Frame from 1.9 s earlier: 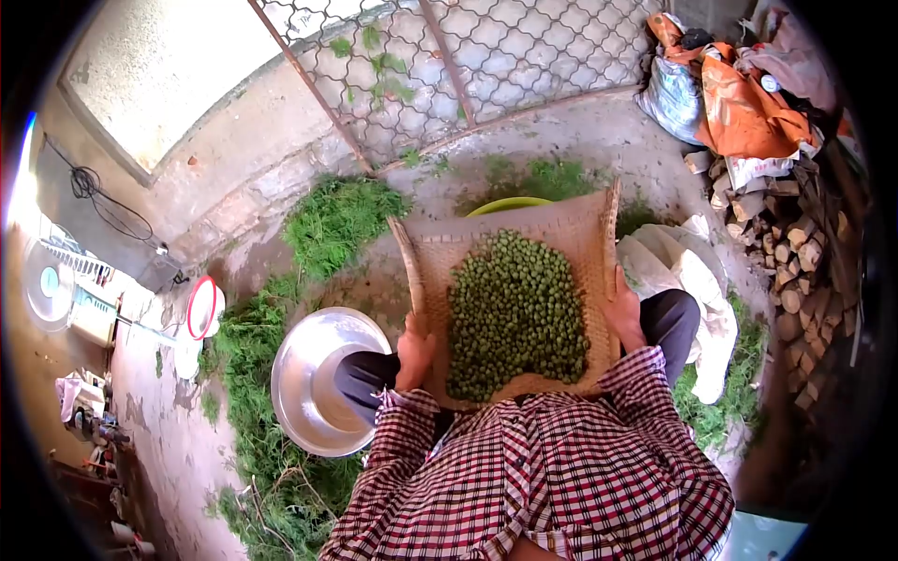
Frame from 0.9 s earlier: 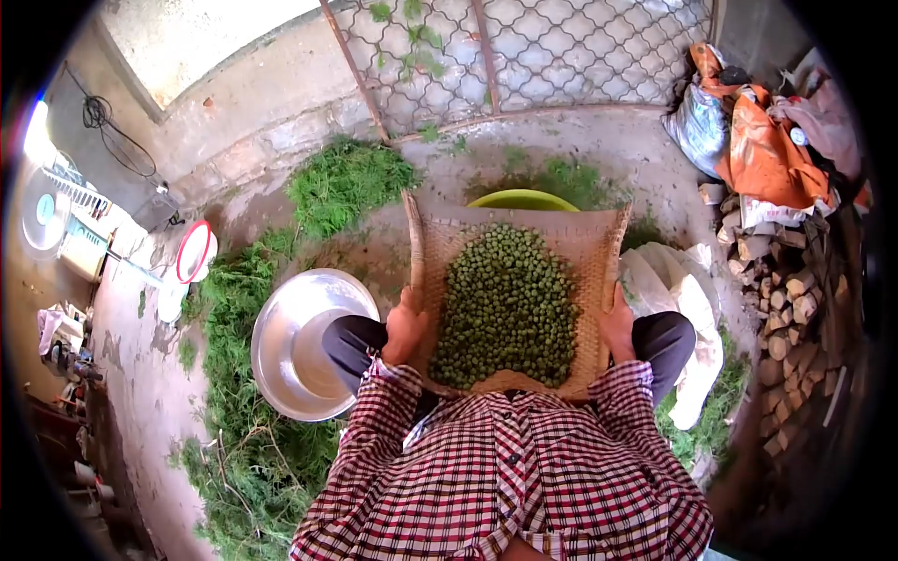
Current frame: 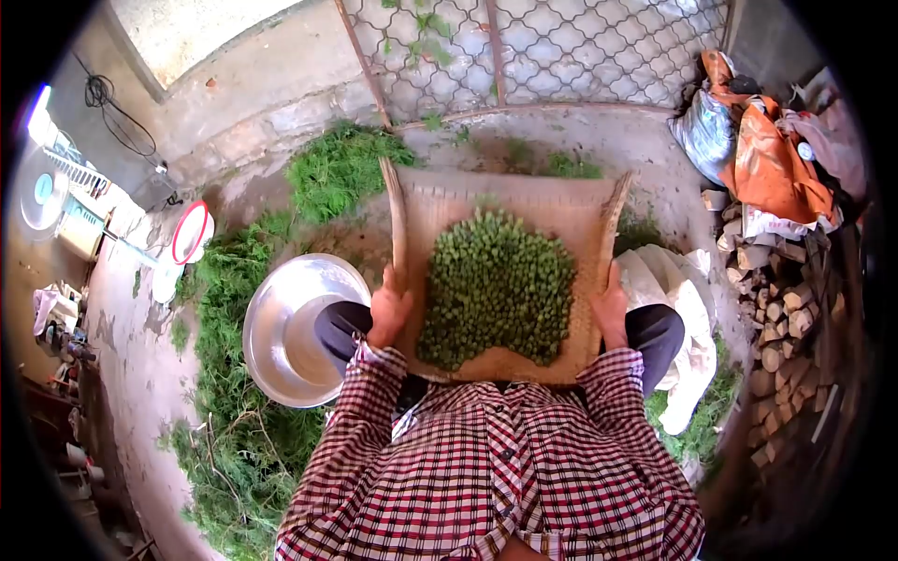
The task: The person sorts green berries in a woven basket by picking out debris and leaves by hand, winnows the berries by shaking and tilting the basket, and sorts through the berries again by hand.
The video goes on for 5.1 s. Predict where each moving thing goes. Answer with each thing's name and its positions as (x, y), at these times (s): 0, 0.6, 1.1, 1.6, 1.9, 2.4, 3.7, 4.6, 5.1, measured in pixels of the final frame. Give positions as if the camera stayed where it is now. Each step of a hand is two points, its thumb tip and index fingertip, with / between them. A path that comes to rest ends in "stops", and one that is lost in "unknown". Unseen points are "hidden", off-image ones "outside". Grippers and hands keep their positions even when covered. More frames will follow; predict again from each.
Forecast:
woven winnowing basket of green berries: (501, 275) (484, 300) (481, 298) (444, 284) stops
left hand: (409, 295)/(388, 266) (403, 309)/(389, 287) (423, 291)/(425, 269) (405, 250)/(397, 227) (407, 251)/(399, 230) (407, 252)/(399, 240) (413, 254)/(405, 245) (410, 257)/(403, 249) (413, 259)/(406, 252)
right hand: (591, 287)/(617, 259) (570, 300)/(590, 270) (547, 273)/(554, 242) (501, 278)/(505, 255) (491, 288)/(492, 274) (516, 267)/(521, 255) (518, 257)/(521, 254) (505, 257)/(511, 261) (477, 242)/(480, 229)

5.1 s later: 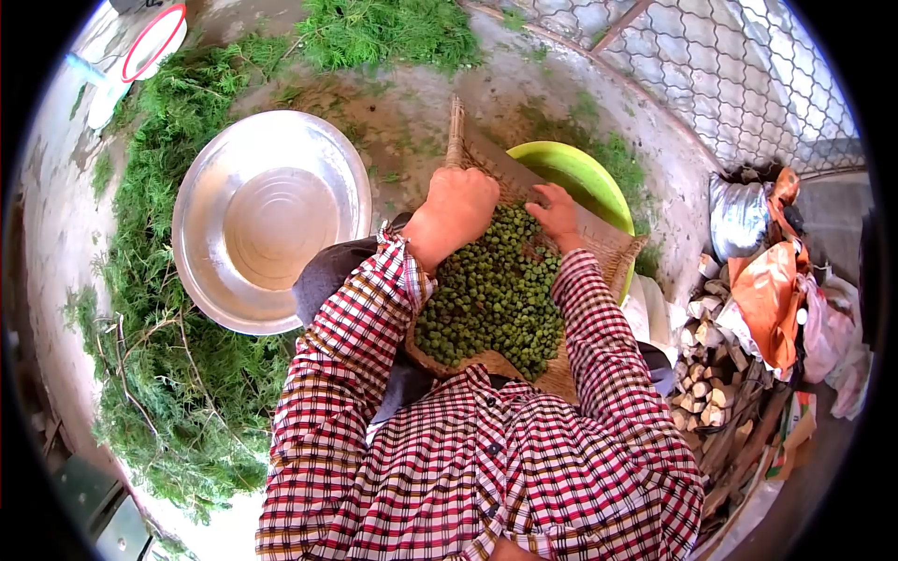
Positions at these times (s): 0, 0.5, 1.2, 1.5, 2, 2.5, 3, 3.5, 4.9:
right hand: (532, 203)/(540, 189) (514, 250)/(517, 242) (532, 225)/(532, 214) (525, 206)/(522, 192) (531, 204)/(531, 195) (521, 228)/(524, 220) (559, 210)/(563, 210) (533, 234)/(542, 219) (526, 234)/(535, 233)

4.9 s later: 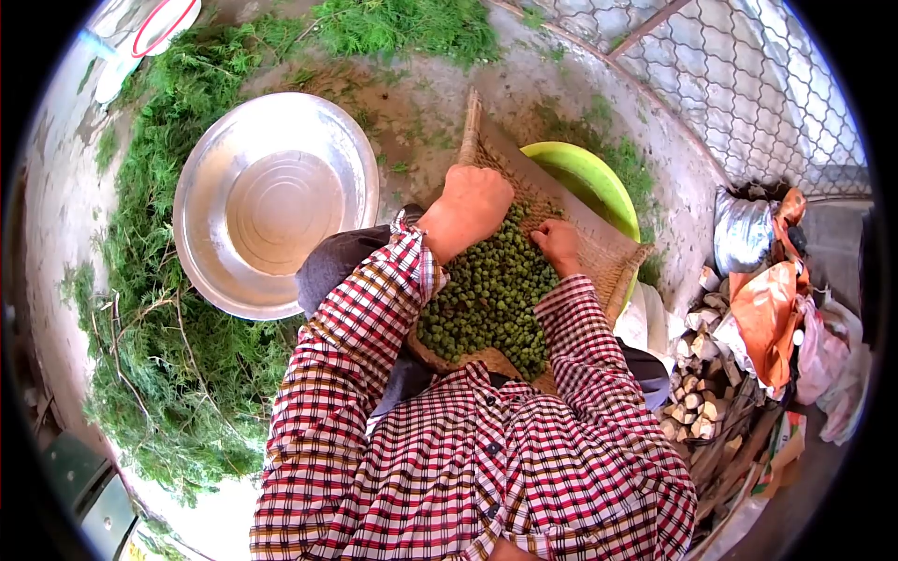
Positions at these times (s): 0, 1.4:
right hand: (533, 234)/(541, 234) (561, 216)/(562, 213)

